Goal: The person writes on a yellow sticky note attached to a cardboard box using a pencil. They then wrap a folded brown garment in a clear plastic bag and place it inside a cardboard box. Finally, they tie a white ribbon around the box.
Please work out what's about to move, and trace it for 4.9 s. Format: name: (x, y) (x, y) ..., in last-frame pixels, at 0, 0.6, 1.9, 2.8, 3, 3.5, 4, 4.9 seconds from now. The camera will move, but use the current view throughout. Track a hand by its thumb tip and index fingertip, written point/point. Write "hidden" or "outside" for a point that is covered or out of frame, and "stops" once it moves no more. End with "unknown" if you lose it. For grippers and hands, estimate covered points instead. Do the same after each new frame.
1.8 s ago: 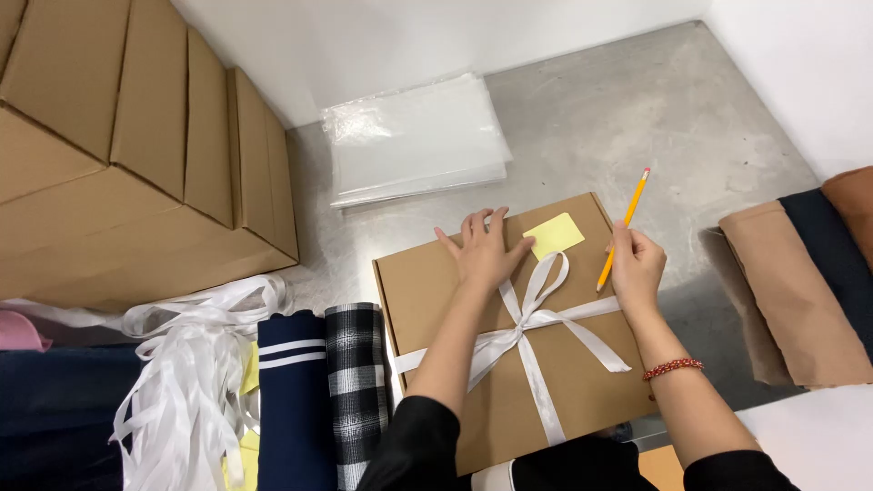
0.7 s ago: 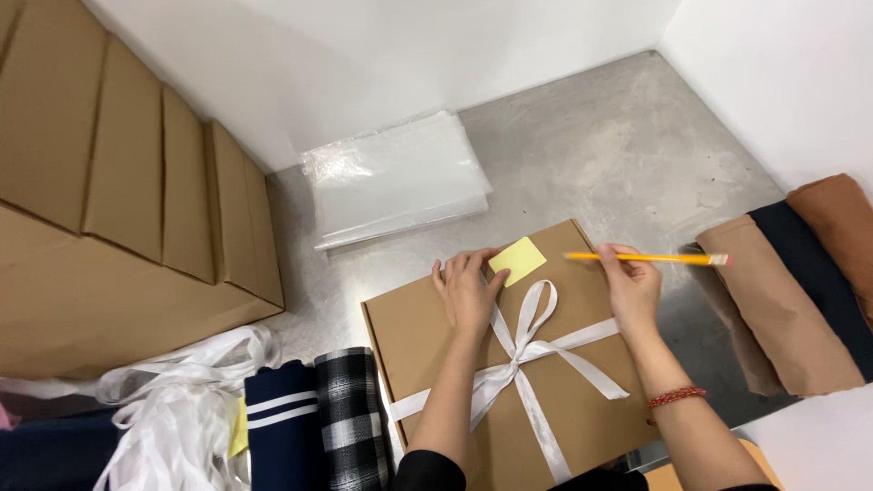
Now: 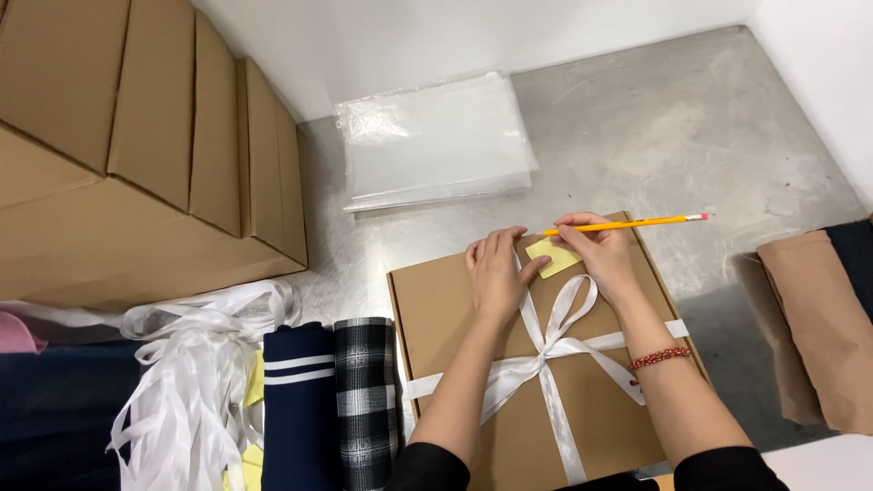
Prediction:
yellow pencil: (625, 225) (610, 241) (612, 234) (624, 230) (672, 228) (627, 246) (615, 246) (629, 237)
left hand: (548, 261)/(525, 231) (534, 267)/(519, 226) stops
right hand: (560, 229)/(560, 221) (542, 250)/(544, 243) (545, 243)/(549, 240) (560, 238)/(561, 235) (605, 214)/(603, 214) (558, 244)/(561, 234) (550, 247)/(553, 245) (561, 241)/(558, 236)

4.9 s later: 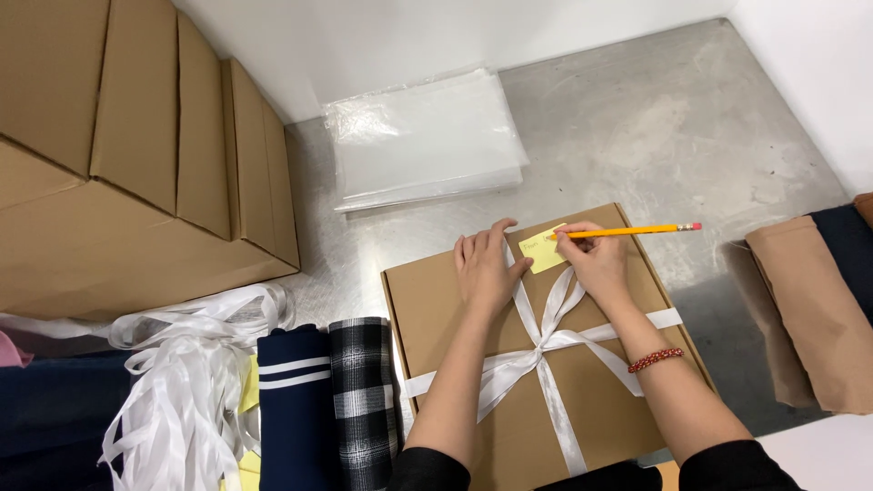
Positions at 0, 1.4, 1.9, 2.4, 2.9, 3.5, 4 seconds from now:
yellow pencil: (625, 230) (630, 234) (635, 233) (620, 244) (607, 239) (613, 237) (673, 234)
left hand: (528, 263)/(511, 225) (528, 260)/(522, 242) (530, 262)/(524, 244) (535, 261)/(515, 240) (530, 261)/(518, 245) (528, 261)/(518, 245) (529, 262)/(517, 234)
right hand: (557, 237)/(555, 232) (566, 235)/(564, 229) (573, 238)/(570, 232) (546, 245)/(549, 236) (544, 253)/(543, 247) (549, 249)/(545, 242) (603, 228)/(599, 221)

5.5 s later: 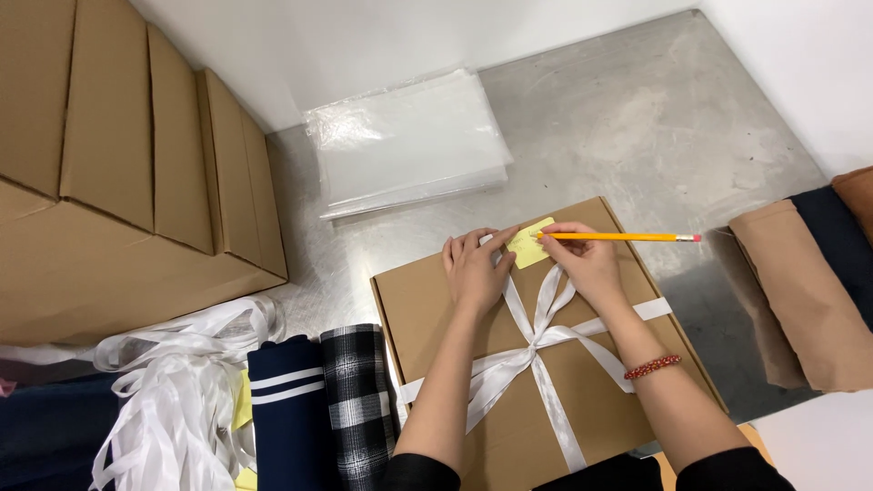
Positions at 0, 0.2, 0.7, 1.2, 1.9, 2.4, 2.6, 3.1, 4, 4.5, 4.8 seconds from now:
yellow pencil: (617, 236) (615, 234) (605, 231) (689, 213) (667, 211) (605, 229) (603, 233) (608, 230) (614, 227) (650, 215) (623, 197)
yellow sticky note: (531, 241) (531, 241) (531, 241) (531, 241) (531, 241) (531, 241) (531, 241) (531, 241) (531, 241) (530, 236) (518, 218)
left hand: (513, 256)/(515, 230) (513, 253)/(515, 230) (514, 255)/(511, 233) (524, 255)/(514, 238) (522, 258)/(512, 238) (521, 258)/(511, 239) (521, 258)/(511, 239) (519, 258)/(509, 238) (521, 258)/(510, 238) (518, 256)/(502, 225) (501, 248)/(478, 210)
right hand: (540, 240)/(544, 229) (542, 238)/(545, 229) (541, 247)/(540, 239) (615, 197)/(615, 189) (587, 208)/(586, 200) (542, 243)/(540, 237) (539, 243)/(539, 237) (545, 239)/(541, 232) (552, 238)/(547, 233) (582, 215)/(576, 216) (573, 230)/(573, 209)

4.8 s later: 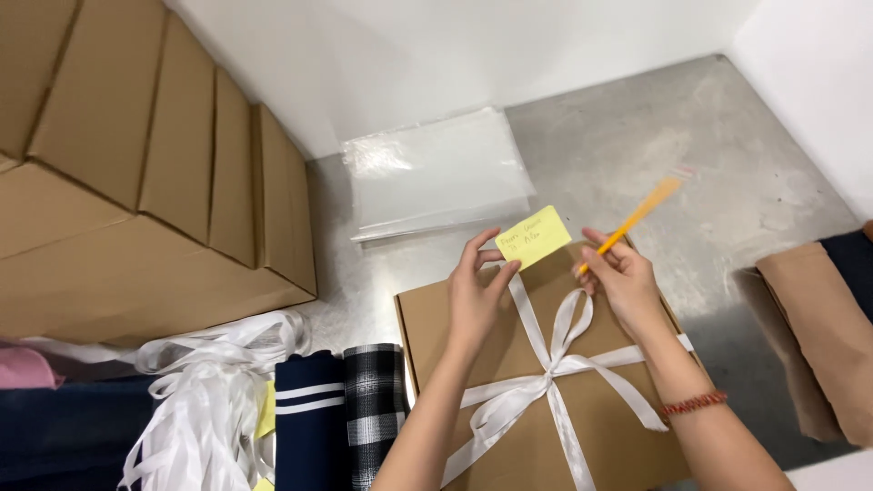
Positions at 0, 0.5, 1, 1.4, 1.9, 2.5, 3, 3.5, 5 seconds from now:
yellow pencil: (633, 222) (487, 258) (351, 408) outside hidden hidden hidden hidden hidden
yellow sticky note: (533, 239) (400, 319) outside outside outside (445, 360) (542, 290) (521, 298) (554, 322)
left hand: (518, 266)/(497, 231) (407, 341)/(393, 315) outside outside outside (440, 354)/(429, 336) (497, 325)/(481, 299) (504, 334)/(482, 297) (459, 345)/(438, 307)
right hand: (586, 252)/(586, 233) (497, 303)/(487, 280) (356, 415)/(350, 416) outside (248, 482)/(251, 486) (495, 325)/(500, 304) (567, 280)/(569, 274) (549, 288)/(553, 282) (601, 304)/(583, 292)

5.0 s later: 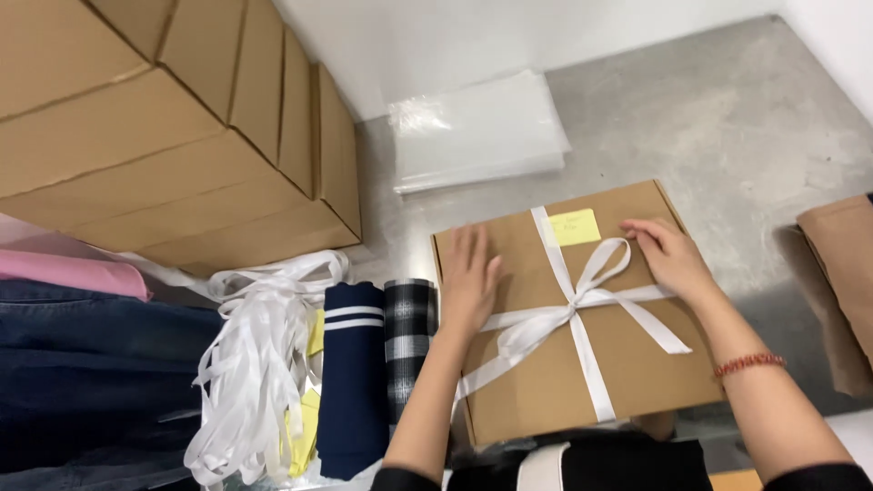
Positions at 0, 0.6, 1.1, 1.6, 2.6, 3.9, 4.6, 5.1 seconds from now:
cardboard box with white ribbon bow: (572, 308) (566, 315) (583, 300) (590, 273) (742, 78) (726, 86) stops
left hand: (500, 259)/(483, 227) (456, 309)/(432, 294) (460, 290)/(475, 296) (480, 267)/(468, 253) (677, 88)/(632, 128) (543, 272)/(534, 262) (411, 200)/(403, 197) (413, 181)/(403, 182)
right hand: (638, 238)/(621, 228) (674, 270)/(677, 241) (743, 348)/(729, 356) (758, 333)/(744, 335) outside (657, 201)/(667, 159) (568, 165)/(581, 147) (560, 154)/(566, 143)

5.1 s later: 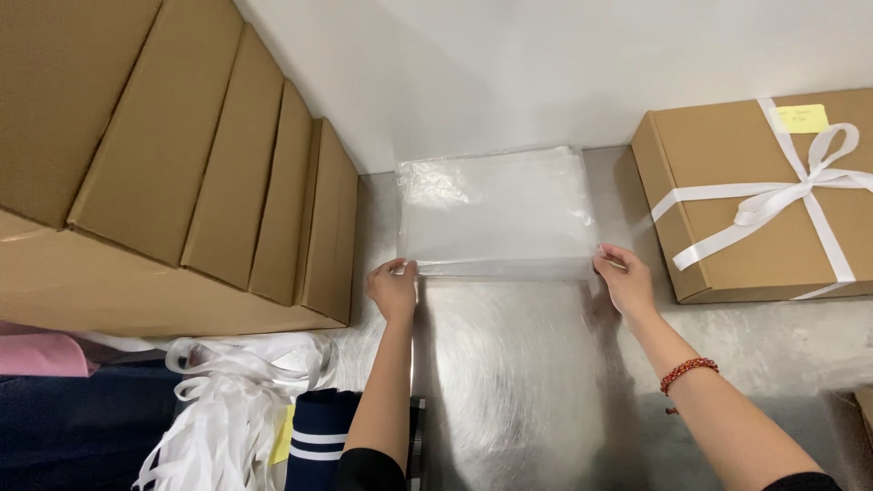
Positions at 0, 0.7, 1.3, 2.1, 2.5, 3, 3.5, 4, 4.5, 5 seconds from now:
clear plastic bag: (496, 211) (507, 245) (519, 332) (525, 398) (541, 413) (551, 427) (570, 458) (589, 449) (584, 434) (584, 434)
left hand: (415, 263)/(404, 262) (389, 227)/(387, 237) (424, 326)/(399, 294) (460, 424)/(417, 389) outside/(483, 440) outside/(689, 490) outside outside outside outside
right hand: (594, 261)/(603, 246) (640, 203)/(645, 199) (668, 296)/(666, 285) (704, 490)/(694, 473) (709, 489)/(702, 488) (728, 483)/outside outside (752, 453)/(762, 483) (756, 454)/(761, 475) (781, 457)/(768, 477)

